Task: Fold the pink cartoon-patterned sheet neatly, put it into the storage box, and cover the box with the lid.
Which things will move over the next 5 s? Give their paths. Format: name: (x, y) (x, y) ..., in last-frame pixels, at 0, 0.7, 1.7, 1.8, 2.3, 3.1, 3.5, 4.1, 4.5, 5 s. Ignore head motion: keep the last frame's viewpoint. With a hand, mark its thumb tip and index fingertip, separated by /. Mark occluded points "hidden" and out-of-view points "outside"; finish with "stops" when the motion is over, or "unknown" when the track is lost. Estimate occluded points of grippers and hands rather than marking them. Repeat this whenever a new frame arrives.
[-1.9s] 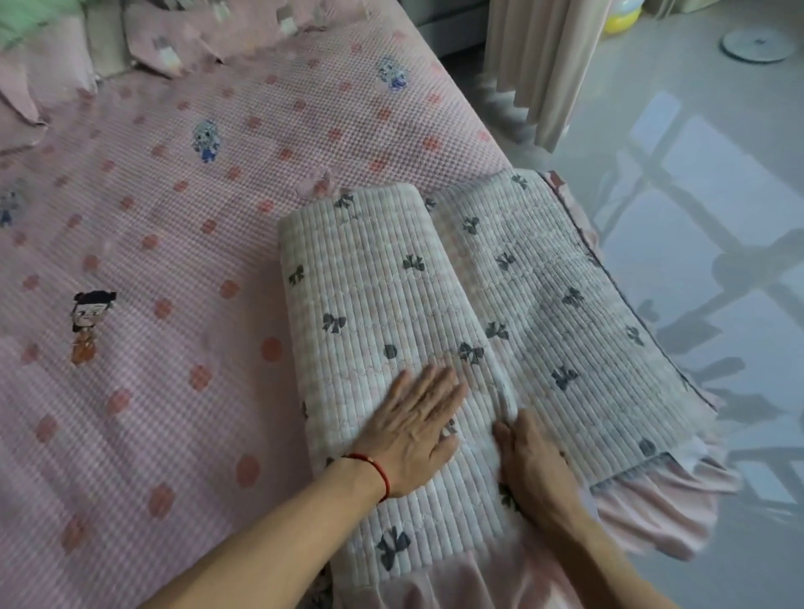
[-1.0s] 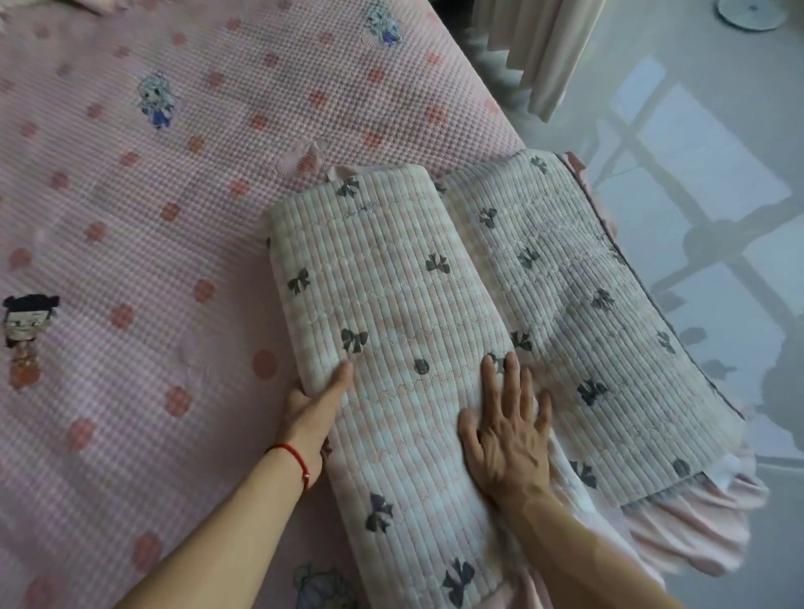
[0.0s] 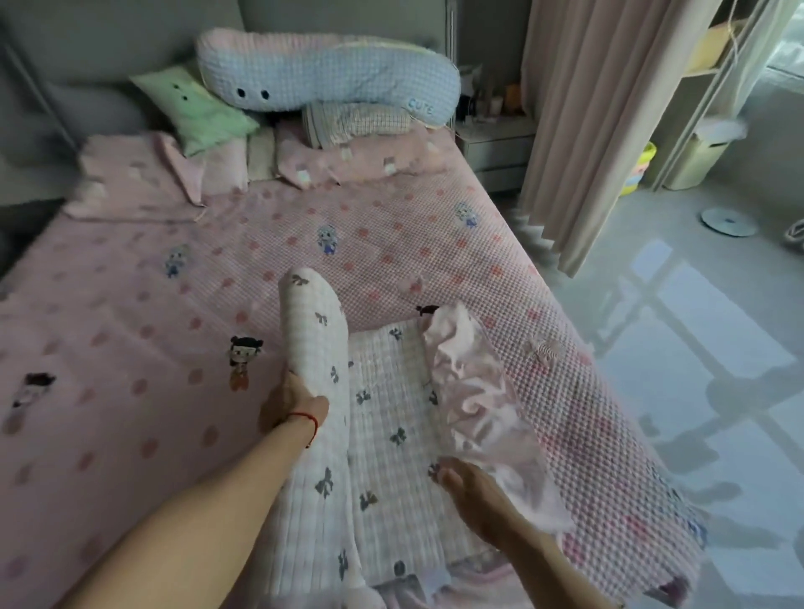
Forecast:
pink checked quilted sheet with bows: (383, 446) (435, 429) (416, 419) (417, 419) (416, 414) (413, 416) (425, 457) (438, 564) (453, 550) (435, 533)
left hand: (326, 399)/(301, 377) (459, 424)/(455, 405) (413, 421)/(398, 392) (409, 420)/(395, 393) (411, 419)/(397, 389) (405, 421)/(390, 393) (414, 494)/(398, 462) (361, 474)/(344, 467) (406, 518)/(382, 483) (388, 526)/(349, 508)
right hand: (437, 466)/(433, 469) (491, 458)/(497, 443) (426, 444)/(436, 411) (428, 430)/(435, 405) (394, 344)/(397, 315) unknown

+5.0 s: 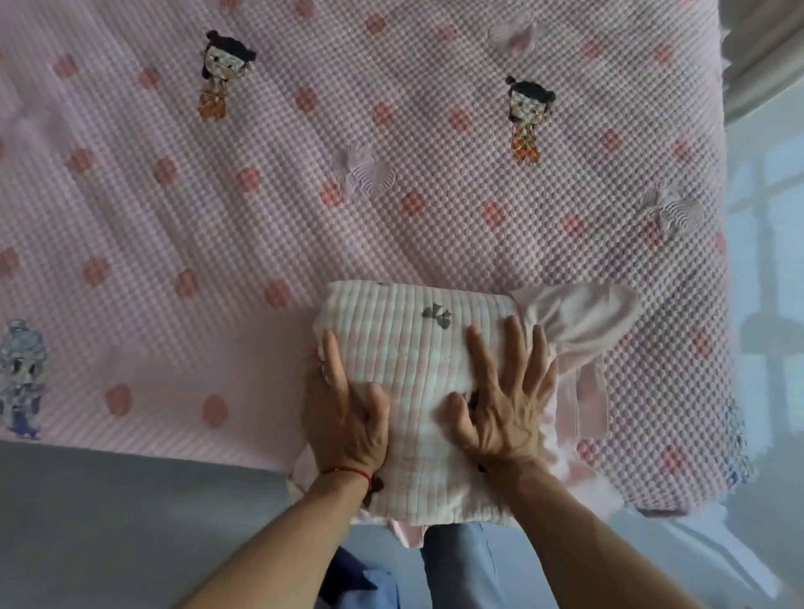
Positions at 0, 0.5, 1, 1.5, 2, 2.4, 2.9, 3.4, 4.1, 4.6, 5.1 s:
pink checked quilted sheet with bows: (433, 399) (429, 375) (449, 412) outside outside outside outside outside outside outside outside
left hand: (373, 372)/(327, 330) (379, 358)/(332, 317) (397, 385)/(373, 357) outside unknown
right hand: (451, 384)/(472, 323) (445, 362)/(467, 310) (507, 369)/(592, 340) (285, 527)/(329, 425) unknown

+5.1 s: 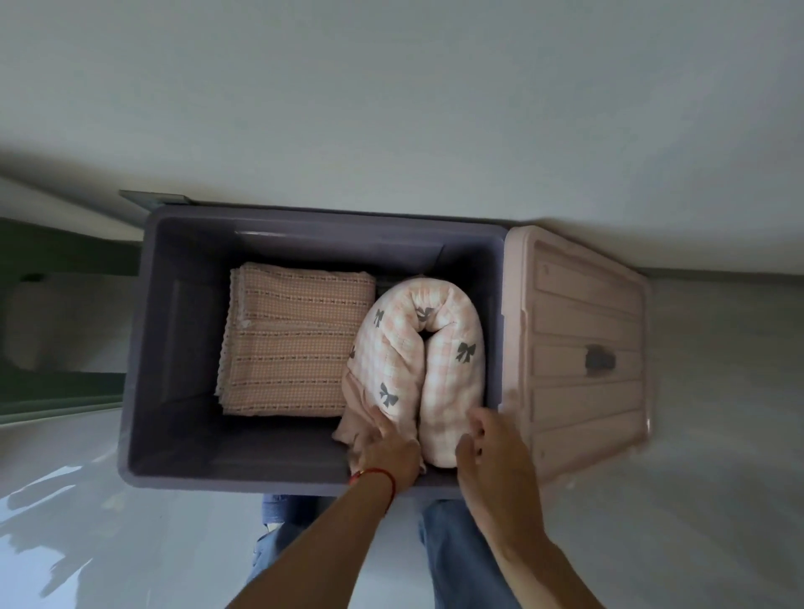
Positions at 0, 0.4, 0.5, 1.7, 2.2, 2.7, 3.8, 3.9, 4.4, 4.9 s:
pink plastic box lid: (588, 360) (588, 357) (585, 359) (390, 357) (338, 351) (333, 352) (322, 354) (318, 355) (322, 351) (325, 353)
left hand: (403, 429)/(349, 398) (393, 449)/(409, 439) (432, 449)/(448, 442) (169, 371)/(169, 349) (133, 371)/(148, 338) (159, 344)/(167, 259) (186, 345)/(181, 269) (278, 378)/(279, 296) (326, 400)/(362, 329) (332, 417)/(362, 329)
right hand: (469, 440)/(469, 421) (504, 432)/(526, 415) (505, 432)/(525, 414) (532, 410)/(585, 374) (486, 393)/(519, 367) (403, 356)/(439, 270) (372, 350)/(394, 260) (395, 391)/(416, 295) (475, 361)/(538, 348) (509, 360)/(516, 367)

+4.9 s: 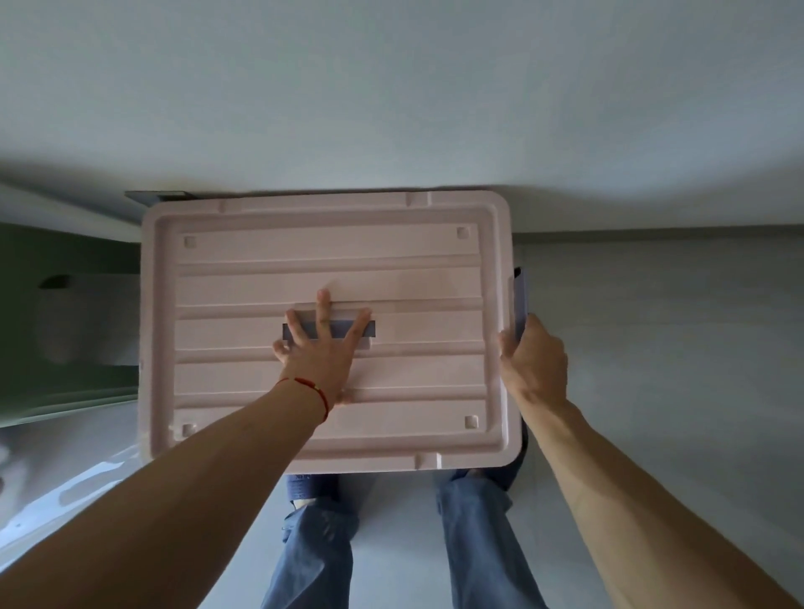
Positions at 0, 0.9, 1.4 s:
left hand: (341, 393)/(364, 308) (169, 323)/(134, 318) (170, 325)/(152, 334)
right hand: (508, 326)/(515, 334) (278, 391)/(242, 336) (261, 420)/(240, 340)

